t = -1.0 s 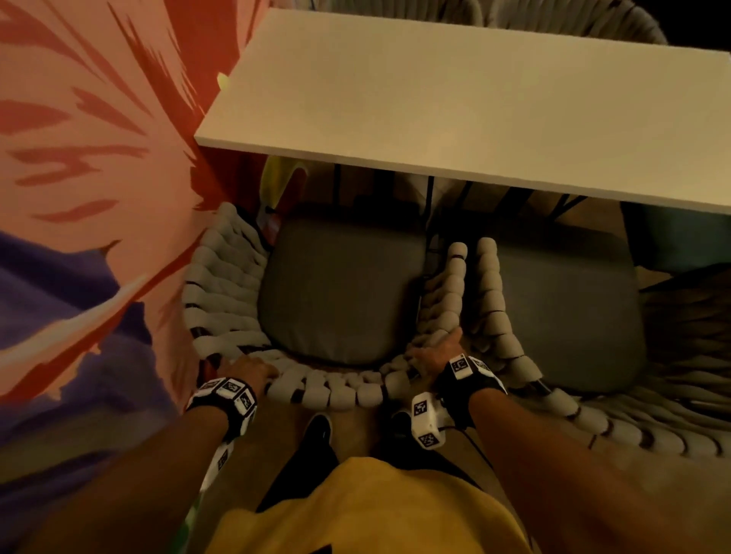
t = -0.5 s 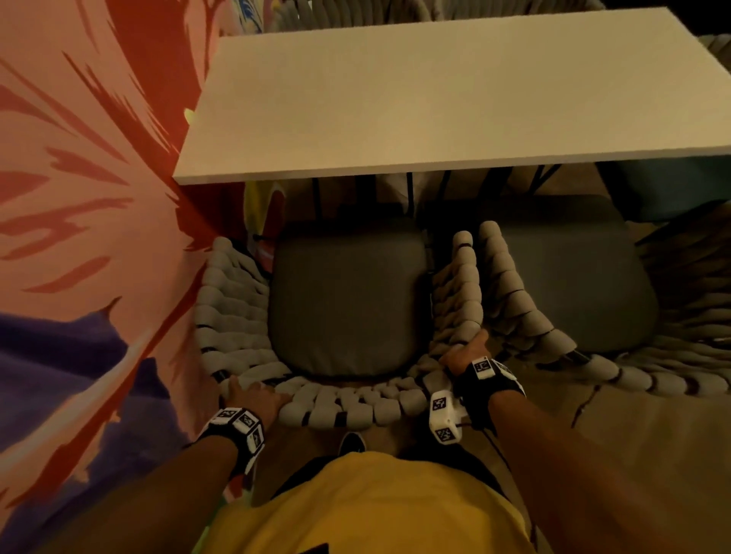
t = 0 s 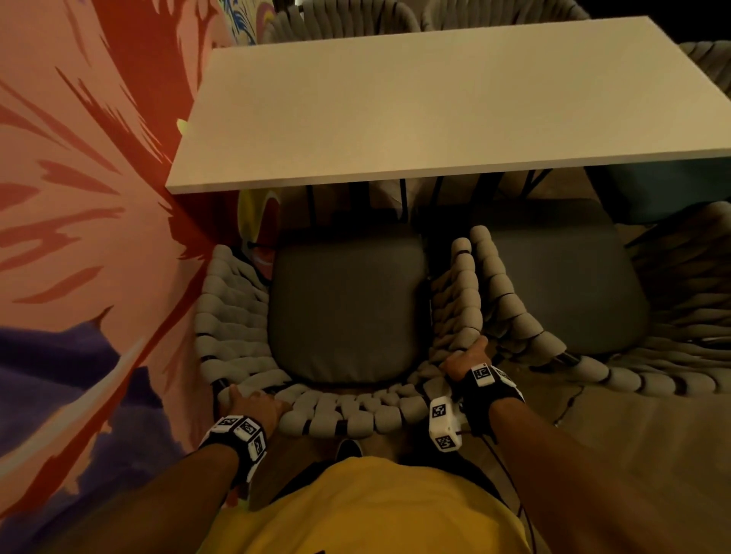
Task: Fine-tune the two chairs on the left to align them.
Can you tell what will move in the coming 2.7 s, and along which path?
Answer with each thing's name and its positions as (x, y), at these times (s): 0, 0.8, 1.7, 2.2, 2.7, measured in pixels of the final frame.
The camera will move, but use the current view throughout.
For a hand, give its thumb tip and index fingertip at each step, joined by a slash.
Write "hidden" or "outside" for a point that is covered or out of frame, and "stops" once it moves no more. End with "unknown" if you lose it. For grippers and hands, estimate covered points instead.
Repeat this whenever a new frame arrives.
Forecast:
grey woven armchair with dark cushion: (345, 321) (344, 317) (327, 324) (335, 317) (336, 316)
left hand: (282, 420)/(290, 406) (271, 412)/(281, 399) (262, 426)/(274, 411) (276, 417)/(286, 403) (234, 389)/(204, 381)
right hand: (446, 357)/(485, 337) (439, 355)/(473, 332) (423, 359)/(447, 336) (436, 351)/(457, 327) (427, 359)/(465, 343)

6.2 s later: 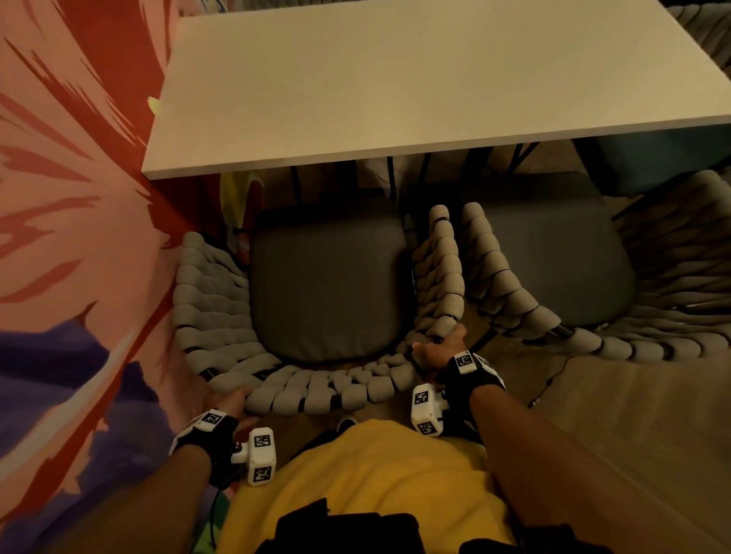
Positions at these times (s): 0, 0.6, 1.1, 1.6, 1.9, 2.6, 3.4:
grey woven armchair with dark cushion: (327, 298) (326, 298) (342, 297) (389, 303) (393, 300) (385, 297) (398, 302)
grey woven armchair with dark cushion: (560, 260) (560, 260) (560, 260) (591, 263) (599, 258) (590, 262) (594, 263)
left hand: (256, 387)/(249, 391) (272, 389)/(259, 382) (331, 348)/(288, 335) (456, 355)/(436, 320) (450, 339)/(443, 321) (449, 334)/(449, 319) (471, 359)/(451, 330)
right hand: (414, 346)/(454, 325) (417, 346)/(459, 325) (556, 310)/(543, 342) (635, 331)/(628, 339) (642, 320)/(635, 331) (632, 332)/(629, 340) (637, 332)/(623, 352)

